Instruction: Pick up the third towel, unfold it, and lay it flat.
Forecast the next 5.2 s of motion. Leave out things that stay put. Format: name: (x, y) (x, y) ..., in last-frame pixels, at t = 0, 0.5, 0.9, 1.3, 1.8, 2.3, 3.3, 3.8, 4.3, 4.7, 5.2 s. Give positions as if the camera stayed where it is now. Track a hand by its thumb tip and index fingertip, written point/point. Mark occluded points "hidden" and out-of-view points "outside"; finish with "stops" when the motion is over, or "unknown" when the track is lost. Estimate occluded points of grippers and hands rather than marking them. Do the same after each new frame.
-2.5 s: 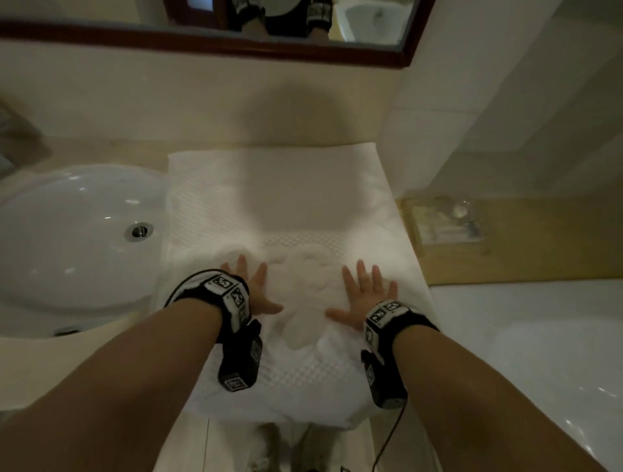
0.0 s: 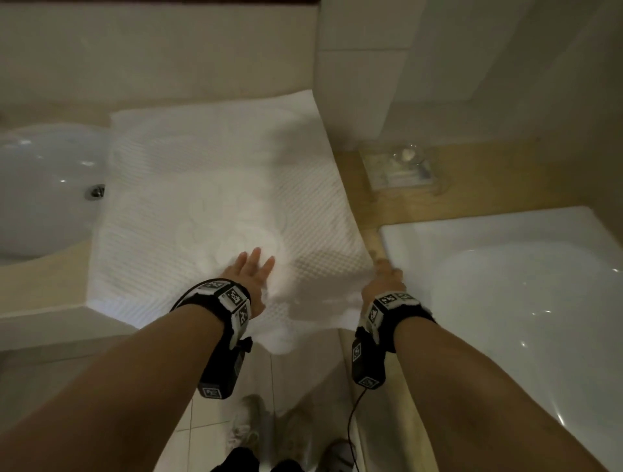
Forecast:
white textured towel: (232, 219) (230, 214) (218, 208) (204, 211) (202, 214) (205, 217) (178, 226) (186, 213) (228, 208) (243, 208) (240, 200)
left hand: (261, 303)/(269, 256) (140, 300)/(130, 266) (93, 293)/(81, 286) (98, 318)/(104, 304) (130, 334)/(124, 315) (120, 365)/(125, 353) (143, 304)/(148, 321) unknown
right hand: (369, 285)/(379, 263) (246, 276)/(259, 240) (229, 267)/(238, 235) (193, 300)/(203, 248) (178, 300)/(194, 251) (183, 295)/(194, 249) (93, 337)/(162, 313) (201, 308)/(207, 300) (272, 281)/(287, 271) (293, 283)/(310, 273) (314, 291)/(318, 284)

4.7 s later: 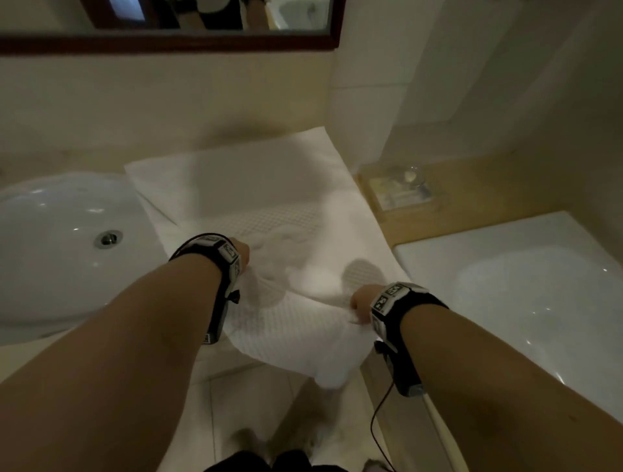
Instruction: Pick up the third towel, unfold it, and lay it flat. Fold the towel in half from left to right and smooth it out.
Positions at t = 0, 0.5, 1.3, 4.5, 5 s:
white textured towel: (282, 248) (280, 241) (283, 217) (285, 209) (291, 220)
left hand: (232, 275)/(239, 262) (226, 273)/(230, 263) (230, 194)/(249, 186) unknown
right hand: (345, 319)/(355, 306) (370, 326)/(368, 317) (275, 232)/(296, 231) (314, 130)/(310, 121) (306, 146)/(312, 148)

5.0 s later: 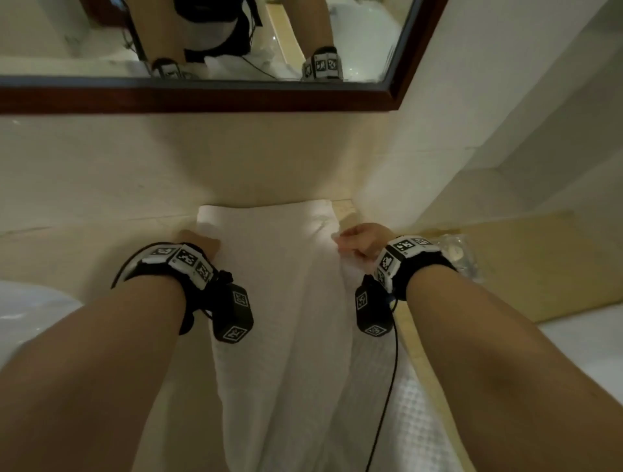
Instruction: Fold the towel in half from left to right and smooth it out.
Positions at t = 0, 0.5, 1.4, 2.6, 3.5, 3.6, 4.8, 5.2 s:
white textured towel: (302, 355) (299, 354) (313, 379) (329, 384) (329, 447) (335, 462) outside (344, 443)
right hand: (329, 237)/(337, 238) (325, 242)/(336, 239) (361, 312)/(370, 313) (368, 355)/(381, 354) outside outside outside outside/(418, 448)

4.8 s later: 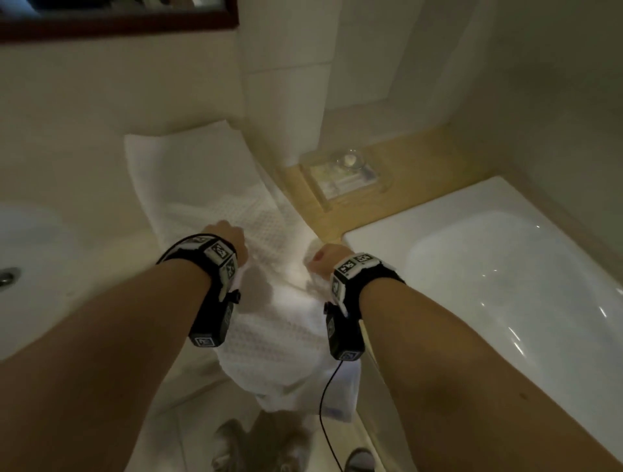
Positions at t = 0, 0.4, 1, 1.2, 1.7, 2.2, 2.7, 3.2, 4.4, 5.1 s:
white textured towel: (258, 265) (250, 254) (255, 246) (261, 246) (259, 243) (240, 235) (222, 223) (226, 215) (222, 216) (234, 228)
left hand: (242, 245)/(235, 237) (268, 218)/(284, 215) (293, 205)/(295, 201) (299, 207)/(297, 203) (270, 202)/(257, 167) (236, 204)/(225, 173) (196, 183)/(175, 164) (156, 160)/(135, 149) (191, 173)/(156, 147) (238, 222)/(220, 194)
right hand: (309, 263)/(316, 258) (294, 264)/(304, 252) (315, 254)/(327, 248) (322, 248)/(329, 254) (315, 244)/(325, 249) (285, 191)/(290, 195) (245, 152)/(254, 146) (224, 117)/(232, 119) (203, 141)/(215, 135) (267, 200)/(260, 178)

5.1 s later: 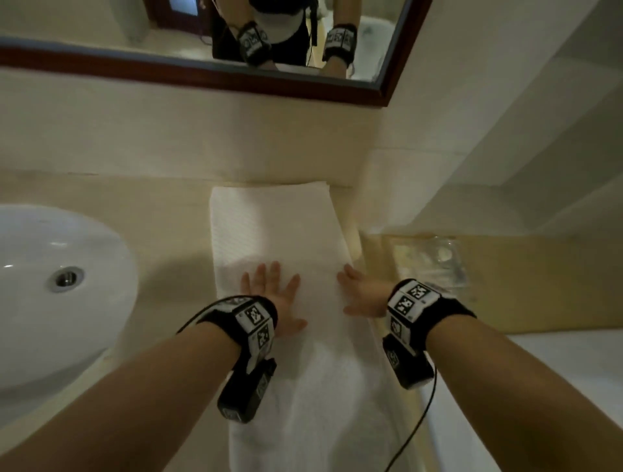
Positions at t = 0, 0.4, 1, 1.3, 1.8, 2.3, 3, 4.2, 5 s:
white textured towel: (297, 326) (302, 358) (312, 373) (318, 371) (316, 379) (270, 394) (265, 422) (258, 414) (261, 429)
left hand: (304, 324)/(295, 277) (300, 375)/(296, 316) (295, 368)/(289, 328) (307, 382)/(290, 328) (263, 367)/(245, 339) (212, 325)/(210, 292) (197, 462)/(186, 399) outside outside
right hand: (346, 308)/(345, 271) (371, 364)/(381, 355) (393, 365)/(394, 367) (387, 377)/(392, 377) (395, 392)/(397, 378) (342, 375)/(347, 368) outside outside outside

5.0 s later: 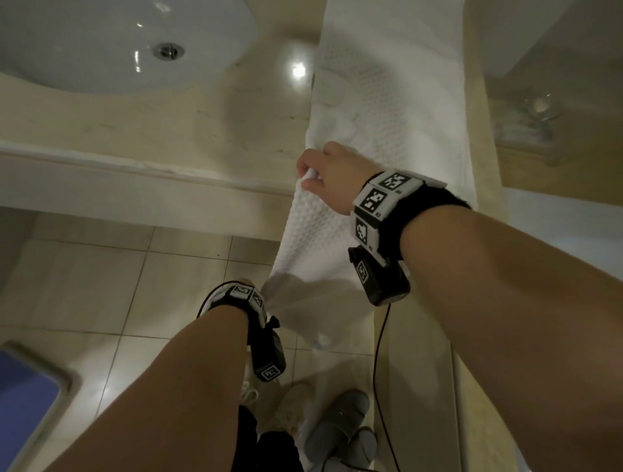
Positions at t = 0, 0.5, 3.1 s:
white textured towel: (375, 151) (378, 141) (378, 133)
left hand: (256, 314)/(248, 305) (271, 288)/(264, 276) unknown
right hand: (303, 174)/(299, 167) (304, 174)/(300, 165) (456, 91)/(458, 95)

